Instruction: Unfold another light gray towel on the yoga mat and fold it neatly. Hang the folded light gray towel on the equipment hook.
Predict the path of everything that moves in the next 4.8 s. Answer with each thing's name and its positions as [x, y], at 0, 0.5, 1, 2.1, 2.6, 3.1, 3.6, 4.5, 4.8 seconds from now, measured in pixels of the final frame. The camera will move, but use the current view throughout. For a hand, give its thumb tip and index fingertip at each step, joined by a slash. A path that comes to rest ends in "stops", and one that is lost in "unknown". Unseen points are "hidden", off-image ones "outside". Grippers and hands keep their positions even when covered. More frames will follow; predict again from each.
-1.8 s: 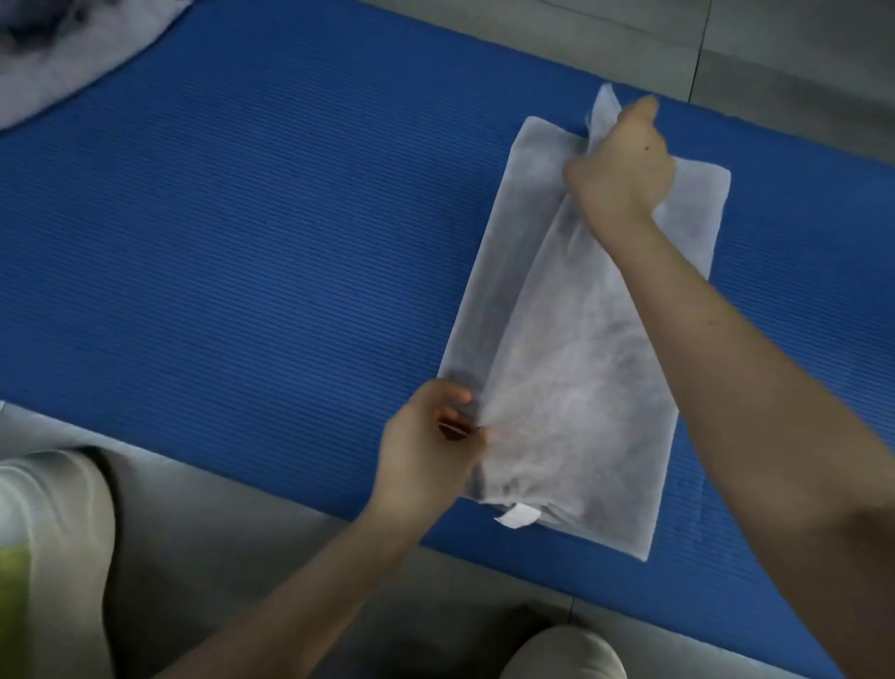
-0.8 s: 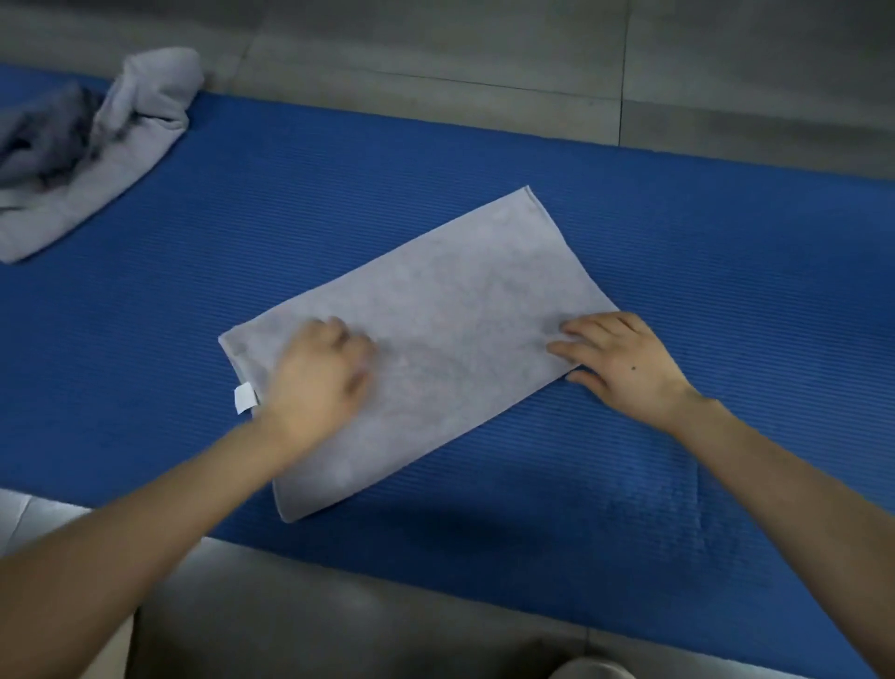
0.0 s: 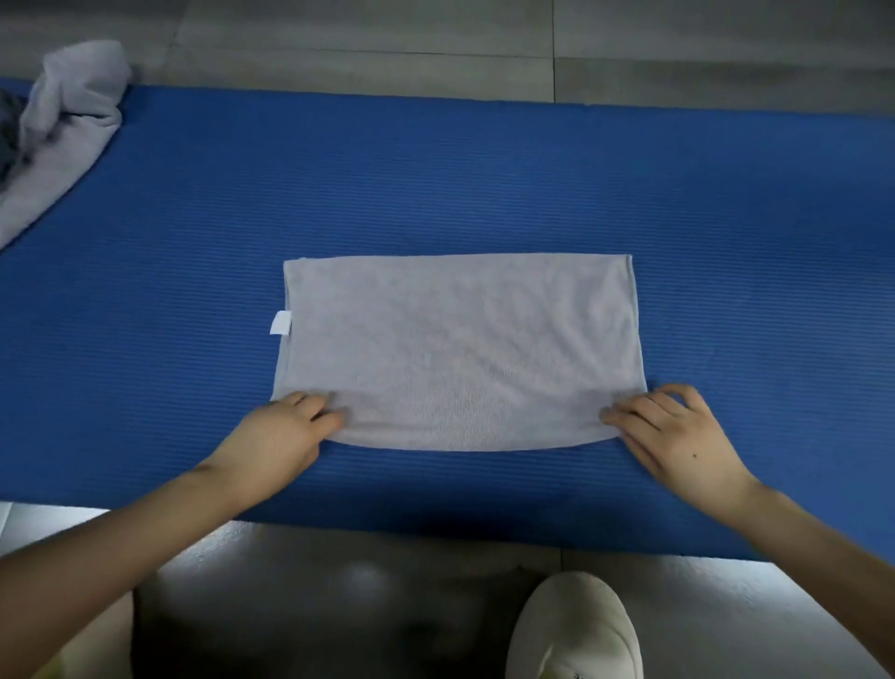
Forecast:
light gray towel with white tag: [461, 353] [470, 334] [489, 322] [496, 249] [522, 271] [533, 241] [528, 223] hidden hidden
left hand: [293, 459]/[332, 425] [319, 272]/[321, 273] [356, 272]/[363, 258] [520, 181]/[503, 150] [545, 174]/[537, 125] [521, 209]/[522, 123] [528, 187]/[547, 106] unknown
right hand: [625, 423]/[607, 411] [645, 305]/[642, 304] [606, 301]/[609, 289] [570, 248]/[597, 248] [576, 239]/[680, 187] [567, 227]/[592, 136] [567, 199]/[589, 135] unknown

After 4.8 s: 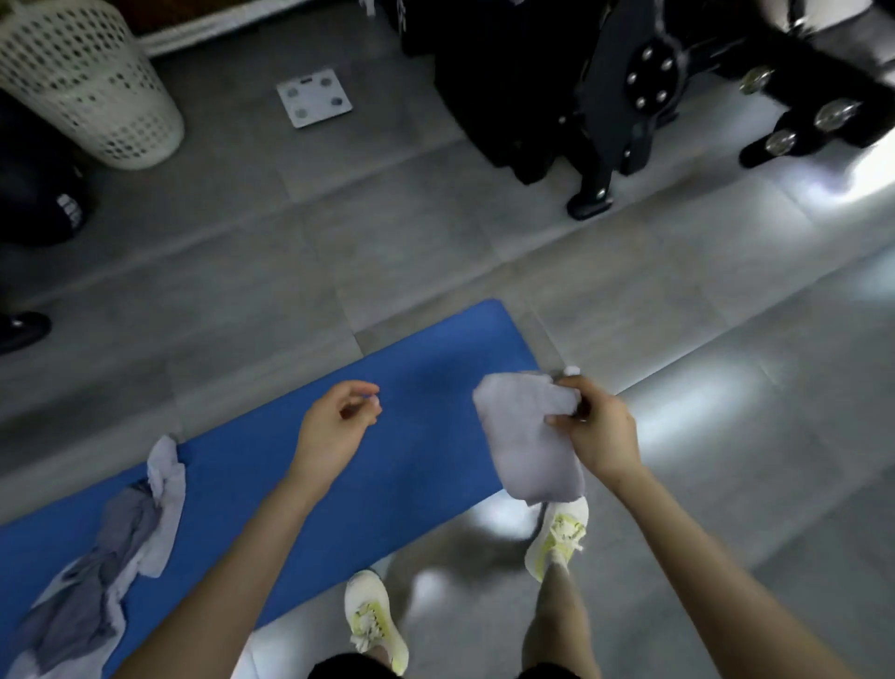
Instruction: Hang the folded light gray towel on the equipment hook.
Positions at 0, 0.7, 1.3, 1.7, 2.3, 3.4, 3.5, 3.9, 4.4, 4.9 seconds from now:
light gray towel with white tag: [529, 437] [651, 118] outside outside outside outside outside outside outside outside
left hand: [374, 399]/[381, 391] [385, 220]/[388, 209] outside outside outside outside outside outside outside outside
right hand: [552, 413]/[549, 385] [617, 129]/[600, 107] outside outside outside outside outside outside outside outside

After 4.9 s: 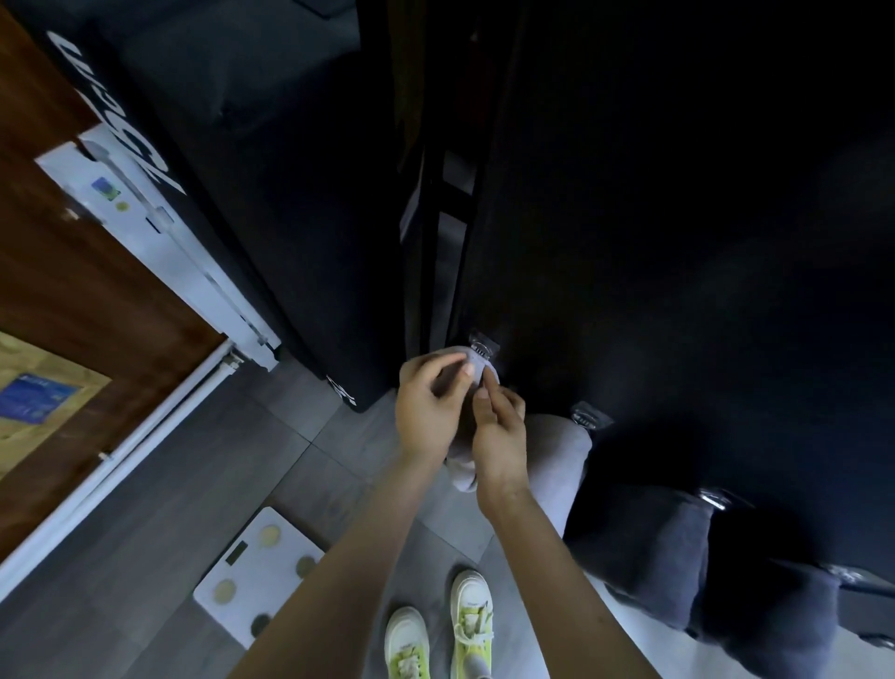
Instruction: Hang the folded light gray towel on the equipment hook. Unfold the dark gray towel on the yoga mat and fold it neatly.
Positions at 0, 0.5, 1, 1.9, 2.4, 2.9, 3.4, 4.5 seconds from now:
light gray towel with white tag: [466, 413] [465, 411] [474, 423] outside hidden hidden hidden hidden
left hand: [472, 366]/[470, 354] [462, 362]/[472, 356] [457, 368]/[457, 353] outside unknown
right hand: [481, 391]/[476, 372] [477, 394]/[480, 365] [475, 402]/[490, 363] outside outside unknown

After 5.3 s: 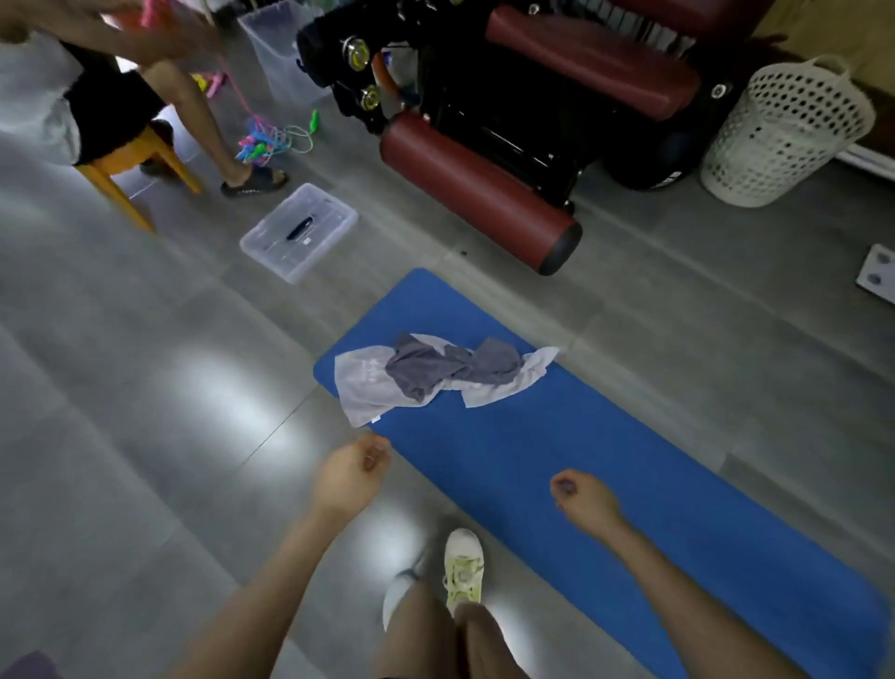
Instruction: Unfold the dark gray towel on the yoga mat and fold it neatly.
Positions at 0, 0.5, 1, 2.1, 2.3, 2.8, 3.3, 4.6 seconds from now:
dark gray towel with logo: [445, 365] [445, 365] [449, 362] [513, 449] [574, 489] [596, 496] [585, 483] [592, 491]
left hand: [383, 455]/[387, 454] [427, 391]/[425, 387] [443, 384]/[440, 375] [580, 438]/[573, 431] [639, 471]/[630, 466] [590, 458]/[586, 456] [513, 441]/[526, 429] [612, 451]/[613, 449]
right hand: [554, 486]/[549, 492] [509, 440]/[506, 436] [496, 435]/[497, 432] [557, 447]/[576, 437] [614, 481]/[619, 480] [649, 530]/[652, 531] [608, 518]/[615, 518] [612, 458]/[615, 456]

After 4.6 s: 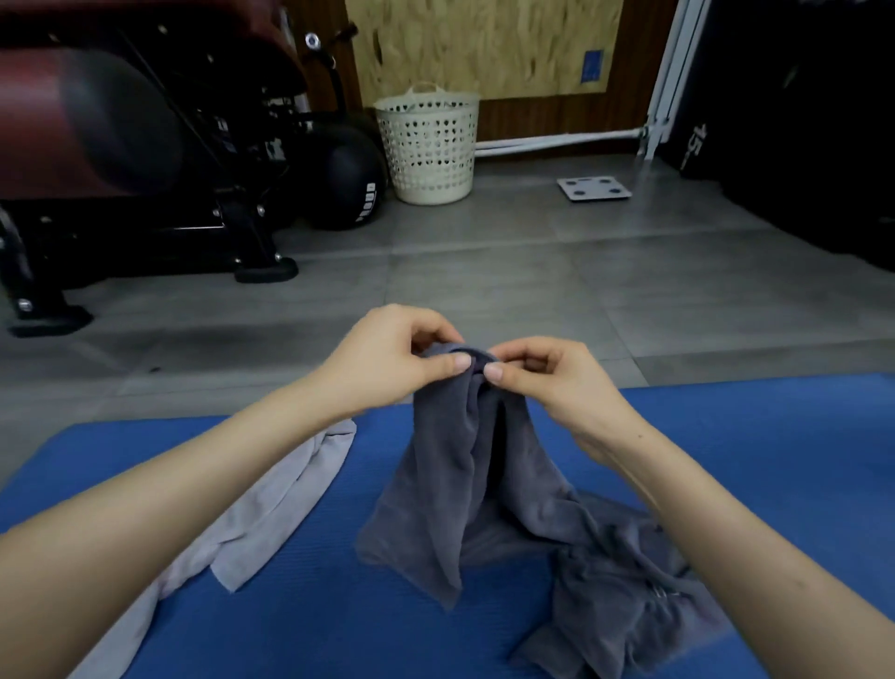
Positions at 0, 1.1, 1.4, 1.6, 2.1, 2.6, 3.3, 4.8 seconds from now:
dark gray towel with logo: [524, 504] [629, 561] [515, 574] [483, 569] [460, 562] [554, 514] [553, 567] [661, 544]
left hand: [468, 357]/[466, 353] [372, 464]/[368, 459] [342, 422]/[335, 433] [328, 434]/[325, 443] [479, 503]/[482, 500] [707, 598]/[682, 572] [613, 427]/[606, 425] [800, 415]/[798, 415]
right hand: [482, 374]/[484, 363] [814, 521]/[809, 513] [638, 436]/[645, 436] [561, 436]/[555, 431] [697, 569]/[699, 542] [785, 634]/[746, 587] [795, 559]/[779, 539] [777, 550]/[779, 547]

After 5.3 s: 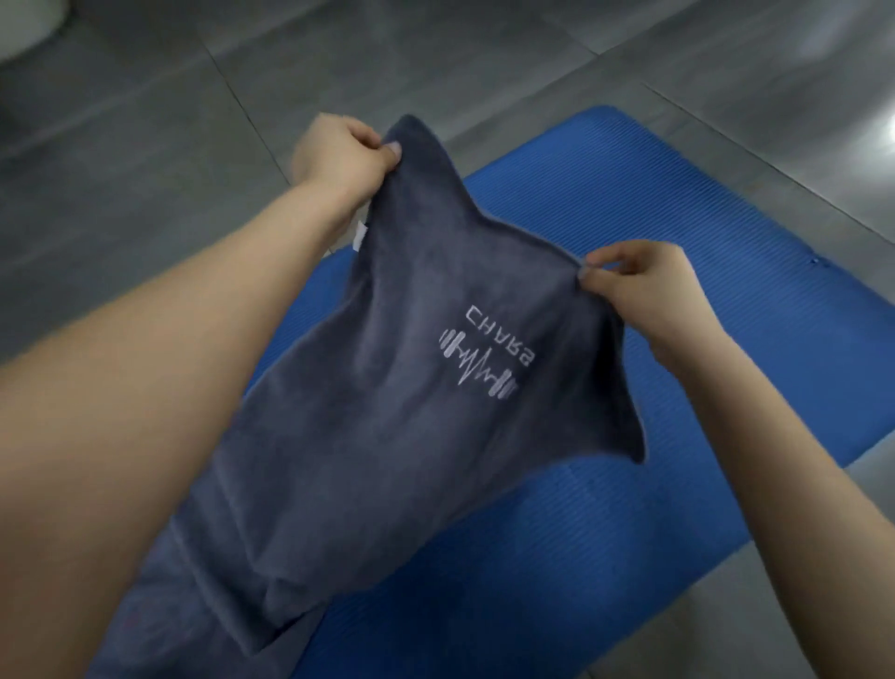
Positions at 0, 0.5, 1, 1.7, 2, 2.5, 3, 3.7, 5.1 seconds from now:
dark gray towel with logo: [336, 469] [289, 464] [308, 485] [323, 429] [323, 429] [344, 469] [314, 500] [307, 525] [348, 437]
left hand: [406, 148]/[397, 164] [452, 401]/[444, 372] [448, 425]/[439, 382] [435, 365]/[419, 330] [422, 369]/[413, 351] [328, 641]/[317, 637] [279, 642]/[273, 632] [341, 678]/outside [487, 369]/[470, 339]
right hand: [579, 269]/[577, 265] [608, 378]/[615, 382] [782, 398]/[770, 400] [540, 258]/[540, 233] [527, 321]/[529, 289] [469, 542]/[467, 528] [496, 538]/[500, 547] [551, 525]/[546, 512] [571, 202]/[592, 190]

